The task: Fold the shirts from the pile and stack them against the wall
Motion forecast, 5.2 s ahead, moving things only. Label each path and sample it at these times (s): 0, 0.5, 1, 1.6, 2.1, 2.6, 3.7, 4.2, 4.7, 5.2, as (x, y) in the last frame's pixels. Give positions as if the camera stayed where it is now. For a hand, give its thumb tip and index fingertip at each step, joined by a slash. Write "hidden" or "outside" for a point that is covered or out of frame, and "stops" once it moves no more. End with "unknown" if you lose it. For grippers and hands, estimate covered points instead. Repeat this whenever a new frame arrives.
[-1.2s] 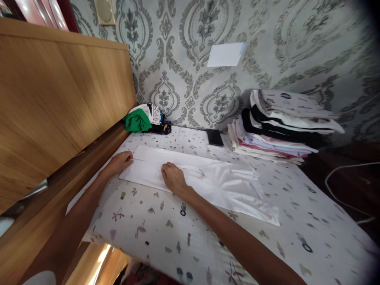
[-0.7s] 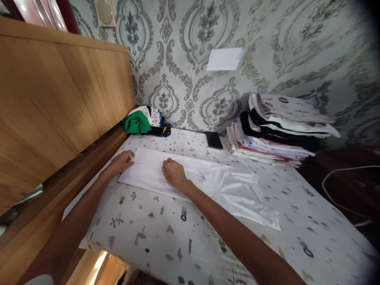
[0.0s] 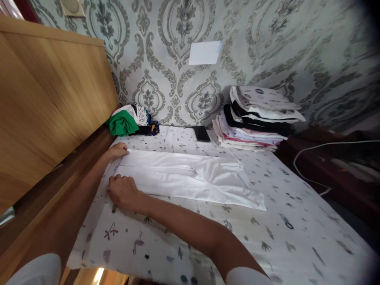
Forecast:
plain white shirt: (183, 176) (191, 176) (206, 177) (211, 177) (207, 176) (206, 177) (203, 178) (202, 178) (206, 178) (206, 180)
left hand: (128, 152)/(126, 151) (140, 143)/(139, 140) (179, 151)/(179, 146) (183, 155)/(183, 154) (176, 177)/(176, 167) (190, 199)/(190, 185) (165, 154)/(162, 152) (157, 150)/(156, 147) (156, 194)/(153, 193) (158, 193)/(156, 193)
right hand: (111, 191)/(112, 184) (135, 181)/(134, 181) (183, 189)/(184, 189) (188, 180)/(188, 184) (194, 182)/(192, 168) (170, 161)/(174, 155) (170, 163)/(175, 155) (170, 163)/(174, 156) (170, 164)/(173, 158) (167, 191)/(164, 193)

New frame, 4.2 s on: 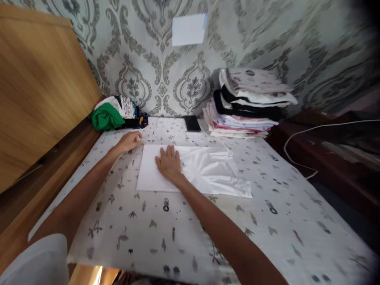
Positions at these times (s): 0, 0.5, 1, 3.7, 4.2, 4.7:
plain white shirt: (190, 169) (192, 169) (191, 172) (221, 165) (222, 166) (220, 169)
left hand: (144, 144)/(142, 141) (140, 189)/(138, 189) (142, 188)/(140, 188) (234, 161)/(226, 150) (243, 165)/(232, 153) (236, 171)/(228, 159)
right hand: (157, 156)/(162, 148) (156, 158)/(160, 151) (152, 185)/(150, 187) unknown

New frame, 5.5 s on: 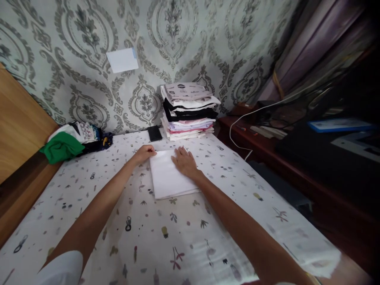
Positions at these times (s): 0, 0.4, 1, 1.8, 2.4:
left hand: (156, 154)/(154, 154) (156, 151)/(154, 155) (165, 196)/(159, 192) (151, 204)/(154, 199) (165, 183)/(161, 182)
right hand: (173, 156)/(174, 149) (172, 157)/(174, 150) (166, 159)/(166, 153) (158, 166)/(159, 157) (183, 156)/(185, 148)

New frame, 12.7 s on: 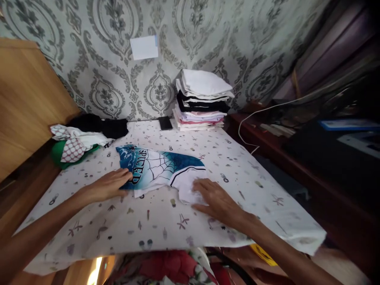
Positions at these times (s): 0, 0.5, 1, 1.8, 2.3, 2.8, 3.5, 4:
teal and white spider shirt: (159, 169) (154, 158) (176, 190) (162, 194) (160, 177) (161, 179) (163, 173) (168, 172)
right hand: (196, 200)/(193, 192) (264, 142)/(264, 147) unknown

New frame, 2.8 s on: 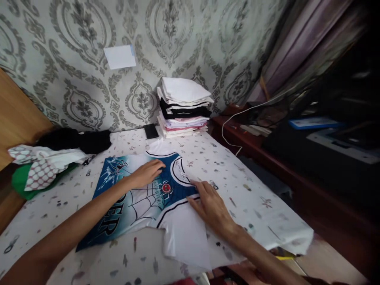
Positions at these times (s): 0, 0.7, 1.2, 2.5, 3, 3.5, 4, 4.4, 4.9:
teal and white spider shirt: (148, 196) (151, 188) (156, 186) (158, 183) (162, 185) (162, 188) stops
left hand: (161, 170)/(165, 168) (167, 150)/(168, 148) (175, 144)/(177, 145) (130, 200)/(136, 188) (128, 155)/(129, 152) (124, 157)/(125, 157) (114, 172)/(119, 174) (119, 178)/(120, 177) (120, 169)/(121, 171)
right hand: (190, 195)/(189, 183) (199, 201)/(193, 200) (208, 194)/(198, 192) (199, 202)/(194, 196) (167, 142)/(160, 139) (166, 135)/(163, 135) (189, 161)/(184, 160) (186, 143)/(188, 150) (184, 148)/(186, 150)

